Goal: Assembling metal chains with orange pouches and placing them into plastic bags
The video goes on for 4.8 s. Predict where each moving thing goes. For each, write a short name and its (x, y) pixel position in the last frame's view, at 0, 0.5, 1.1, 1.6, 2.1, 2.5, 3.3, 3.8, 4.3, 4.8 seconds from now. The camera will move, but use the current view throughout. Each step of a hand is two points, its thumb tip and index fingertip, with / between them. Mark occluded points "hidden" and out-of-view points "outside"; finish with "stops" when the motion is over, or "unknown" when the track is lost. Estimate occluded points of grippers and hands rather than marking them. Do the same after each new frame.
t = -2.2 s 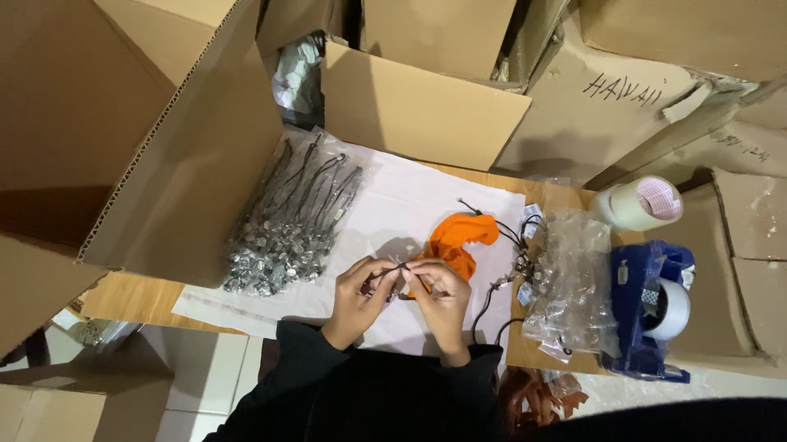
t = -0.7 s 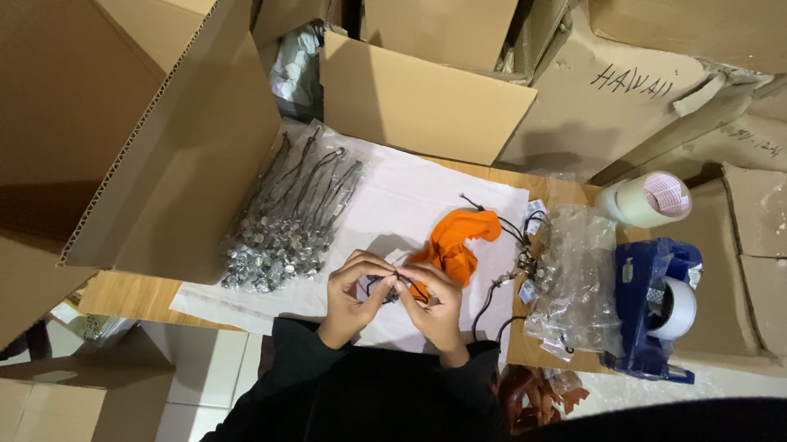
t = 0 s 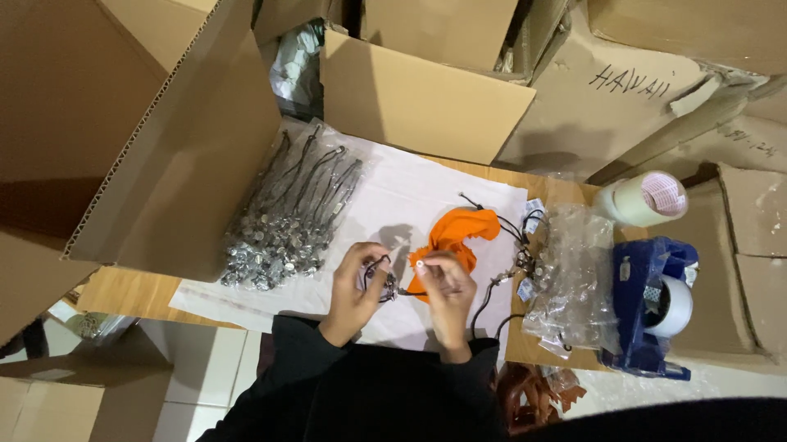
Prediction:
orange cloth: (456, 235) (451, 238) (428, 273) (410, 291) (384, 302) (399, 296) (411, 291) (396, 287) (437, 287) (411, 296)
black cord necklace with metal beads: (387, 285) (391, 288) (385, 288) (377, 289) (368, 286) (364, 263) stops
left hand: (382, 262)/(385, 249) (384, 269)/(395, 272) (394, 277)/(397, 287) (389, 280)/(392, 290) (380, 275)/(384, 287) (386, 277)/(383, 292) (398, 281)/(402, 290) (388, 282)/(386, 294) (397, 284)/(399, 294) (387, 282)/(399, 279)
right hand: (418, 267)/(422, 263) (421, 259)/(425, 246) (441, 275)/(438, 256) (410, 273)/(413, 276) (392, 286)/(379, 257) (401, 278)/(395, 261) (416, 278)/(412, 269) (402, 281)/(397, 259) (469, 280)/(478, 270) (405, 285)/(410, 276)

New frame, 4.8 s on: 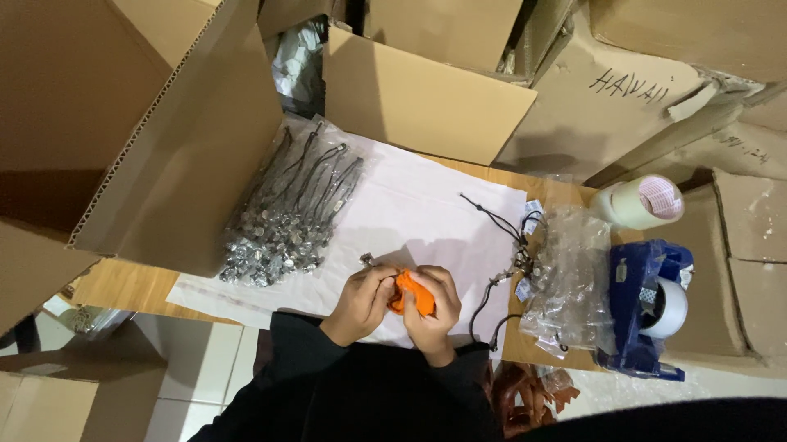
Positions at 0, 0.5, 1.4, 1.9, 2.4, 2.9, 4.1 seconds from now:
black cord necklace with metal beads: (371, 263) (370, 261) (374, 282) (374, 290) (391, 300) (382, 294) (372, 287)

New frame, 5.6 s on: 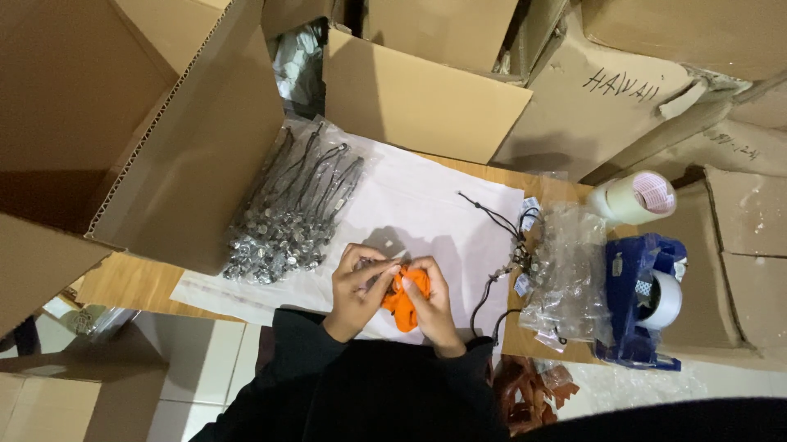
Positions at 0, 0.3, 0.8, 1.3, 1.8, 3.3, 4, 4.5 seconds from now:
orange cloth: (406, 298) (406, 306) (413, 347) (470, 324) (417, 319) (426, 359) (419, 328) (421, 325)
black cord necklace with metal beads: (376, 277) (389, 293) (382, 304) (377, 360) (371, 355) (392, 289) (426, 252) (403, 290)
left hand: (395, 265)/(397, 259) (393, 277)/(396, 269) (341, 268)/(341, 269) (323, 260)/(321, 261) (454, 301)/(455, 296) (356, 201)/(354, 202) (390, 278)/(393, 237) (419, 297)/(423, 289)
right hand: (408, 278)/(411, 271) (419, 290)/(408, 288) (427, 327)/(422, 329) (487, 293)/(492, 282) (432, 296)/(445, 261) (420, 335)/(411, 324) (414, 295)/(409, 297) (424, 296)/(409, 301)

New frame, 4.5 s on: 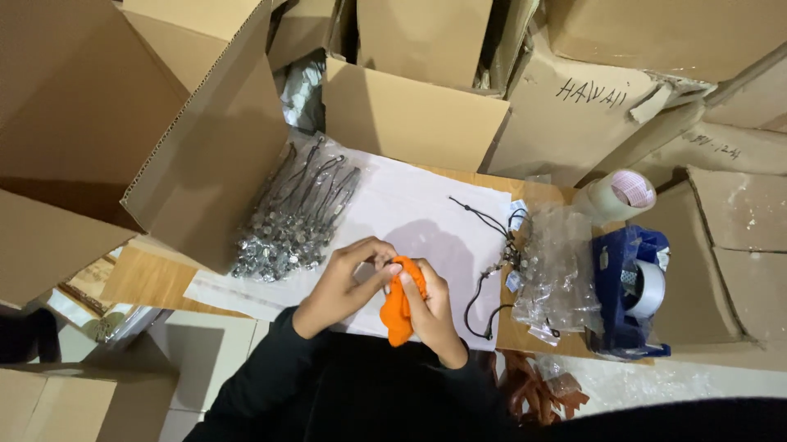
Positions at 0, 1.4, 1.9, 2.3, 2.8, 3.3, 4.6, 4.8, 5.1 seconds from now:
orange cloth: (401, 298) (395, 291) (411, 282) (408, 286) (422, 286) (411, 283) (401, 297) (411, 300) (401, 301)
black cord necklace with metal beads: (382, 265) (372, 260) (382, 263) (374, 264) (374, 268) (367, 278) (367, 274) (377, 277) (365, 271)
left hand: (396, 270)/(399, 261) (368, 247)/(370, 255) (368, 251)/(373, 263) (352, 244)/(358, 251) (340, 245)/(341, 255) (385, 269)/(365, 273) (354, 264)/(323, 271) (363, 266)/(331, 271) (349, 259)/(317, 262)
right hand: (402, 271)/(390, 278) (397, 278)/(390, 271) (417, 271)/(413, 263) (411, 282)/(409, 264) (441, 289)/(419, 280) (416, 273)/(415, 275) (404, 303)/(411, 279) (415, 292)/(420, 293) (404, 307)/(409, 292)

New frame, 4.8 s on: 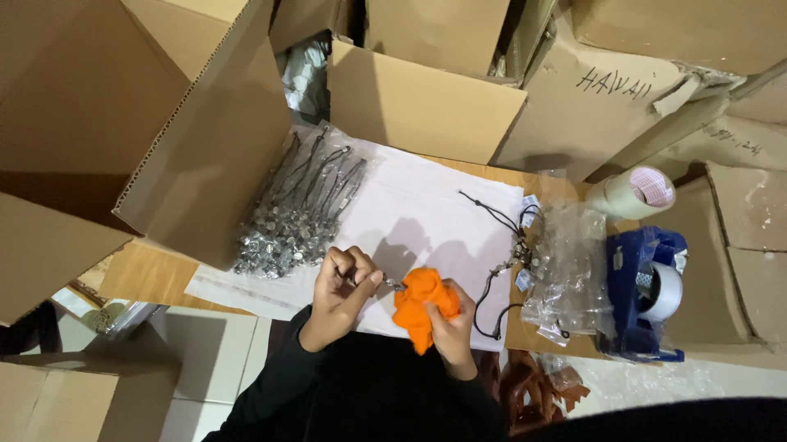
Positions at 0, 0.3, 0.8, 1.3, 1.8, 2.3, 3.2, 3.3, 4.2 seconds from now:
orange cloth: (423, 304) (413, 306) (421, 300) (442, 296) (411, 294) (423, 303) (419, 301) (416, 306) (427, 298)
black cord necklace with metal beads: (390, 284) (378, 276) (379, 279) (387, 306) (383, 302) (379, 299) (365, 290) (353, 287) (379, 298)
left hand: (378, 275)/(344, 280) (362, 267)/(329, 270) (355, 270)/(338, 267) (378, 290)/(369, 294) (400, 284)/(397, 294) (407, 301)/(400, 310) (383, 270)/(364, 295) (380, 268)/(362, 294) (408, 298)/(399, 302)
right hand: (428, 297)/(432, 297) (417, 312)/(421, 296) (429, 311)/(437, 298) (459, 295)/(455, 279) (399, 306)/(405, 265) (407, 304)/(411, 291) (407, 317)/(422, 281) (403, 317)/(417, 302) (432, 286)/(428, 291)

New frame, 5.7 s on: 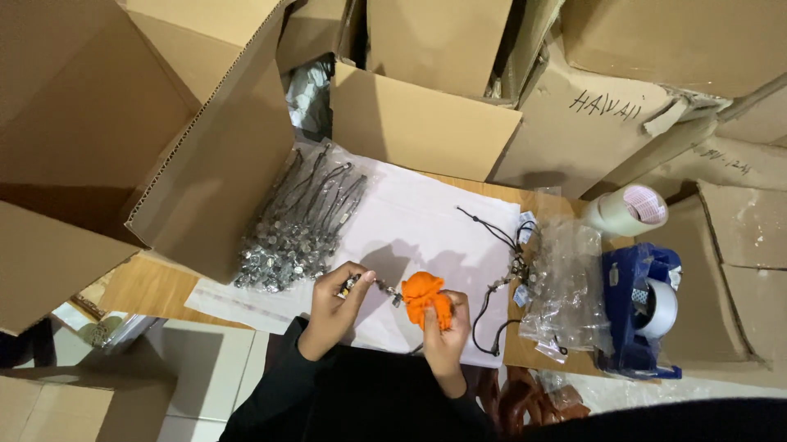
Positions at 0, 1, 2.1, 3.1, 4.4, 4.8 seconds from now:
orange cloth: (425, 298) (429, 290) (432, 285) (487, 299) (441, 258) (441, 258)
black cord necklace with metal beads: (384, 289) (388, 291) (388, 292) (383, 289) (388, 307) (397, 305)
left hand: (370, 274)/(369, 287) (381, 287)/(374, 291) (397, 299)/(374, 304) (374, 272)/(388, 283) (401, 291)/(412, 277) (398, 290)/(405, 280)
right hand: (431, 305)/(439, 302) (432, 305)/(442, 290) (437, 297)/(438, 279) (503, 314)/(524, 298) (402, 295)/(412, 280) (408, 296)/(417, 288)

